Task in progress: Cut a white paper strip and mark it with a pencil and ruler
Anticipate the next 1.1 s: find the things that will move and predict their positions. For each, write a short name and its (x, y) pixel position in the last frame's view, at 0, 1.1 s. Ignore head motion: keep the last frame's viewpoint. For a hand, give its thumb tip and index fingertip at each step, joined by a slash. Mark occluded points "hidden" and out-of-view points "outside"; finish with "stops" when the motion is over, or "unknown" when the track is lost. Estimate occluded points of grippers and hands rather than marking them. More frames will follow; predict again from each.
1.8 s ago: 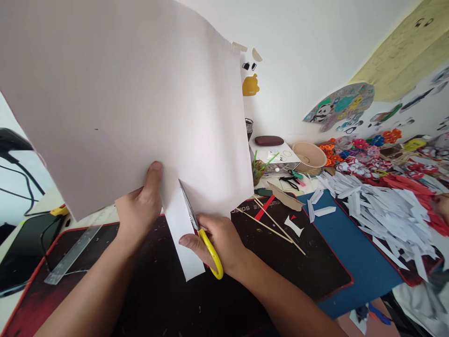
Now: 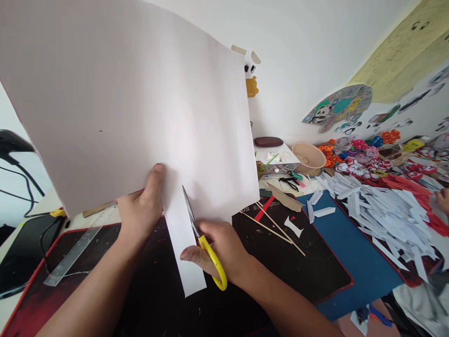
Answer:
scissors with yellow and red handles: (201, 240) (204, 229)
left hand: (159, 166)/(160, 172) (169, 170)/(168, 182)
right hand: (168, 257)/(205, 246) (182, 226)/(204, 238)

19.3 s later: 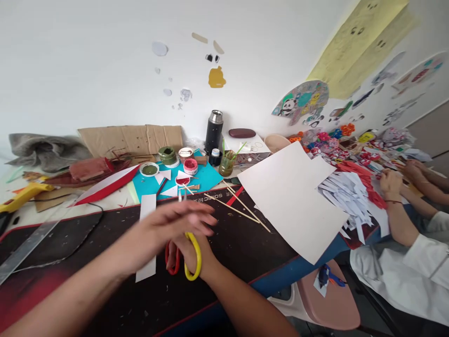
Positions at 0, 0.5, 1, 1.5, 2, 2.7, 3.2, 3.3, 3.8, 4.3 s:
scissors with yellow and red handles: (182, 234) (187, 227) (179, 221) (173, 204) (183, 196) (186, 198) (189, 197) (191, 197) (184, 211) (190, 213)
paper strip, white with a red corrugated side: (147, 234) (147, 238) (157, 235) (147, 217) (154, 184) (162, 186) (161, 185) (164, 183) (149, 209) (141, 240)
leaf-shaped red and white paper piece: (107, 185) (107, 185) (107, 185) (107, 185) (107, 185) (107, 185) (107, 185) (109, 183) (108, 179) (117, 170)
left hand: (203, 214)/(210, 209) (133, 233)/(165, 220) (141, 227)/(157, 220) (129, 217)/(146, 202) (135, 190)/(138, 185) (155, 177)/(155, 188) (136, 174)/(137, 189) (124, 174)/(123, 178) (109, 177)/(109, 182) (105, 174)/(112, 176)
right hand: (184, 220)/(182, 229) (175, 217)/(175, 224) (163, 215)/(167, 223) (151, 207)/(161, 208) (165, 195)/(173, 198) (173, 194)/(177, 200) (176, 193)/(179, 198) (178, 192)/(181, 195) (164, 212)/(174, 214) (179, 222)/(189, 214)

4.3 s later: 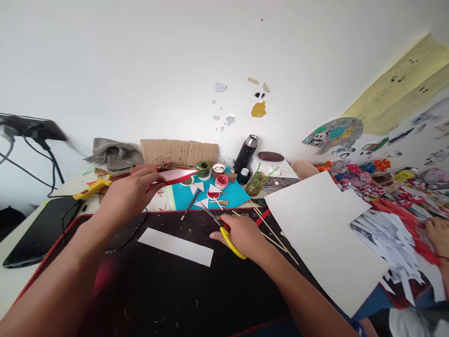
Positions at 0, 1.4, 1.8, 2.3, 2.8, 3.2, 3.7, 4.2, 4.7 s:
scissors with yellow and red handles: (221, 227) (225, 218) stops
paper strip, white with a red corrugated side: (176, 246) (209, 215) (189, 223) (173, 228) (190, 220) (177, 225) stops
leaf-shaped red and white paper piece: (167, 178) (171, 224) (181, 226) (181, 226) (180, 228) (181, 234) (183, 239) stops
left hand: (163, 181)/(163, 183) (161, 230)/(169, 230) (176, 227)/(179, 222) (177, 216)/(175, 228) (171, 231)/(176, 221) (169, 238)/(181, 229) (163, 243)/(176, 233) (166, 242)/(181, 230) (169, 240)/(179, 230)
right hand: (211, 235)/(219, 228) (218, 224)/(227, 230) (205, 233)/(205, 237) (187, 250)/(192, 234) (197, 222)/(197, 229) (184, 228)/(185, 235) (189, 227)/(190, 231) (190, 230)/(194, 231) (189, 233)/(194, 232)

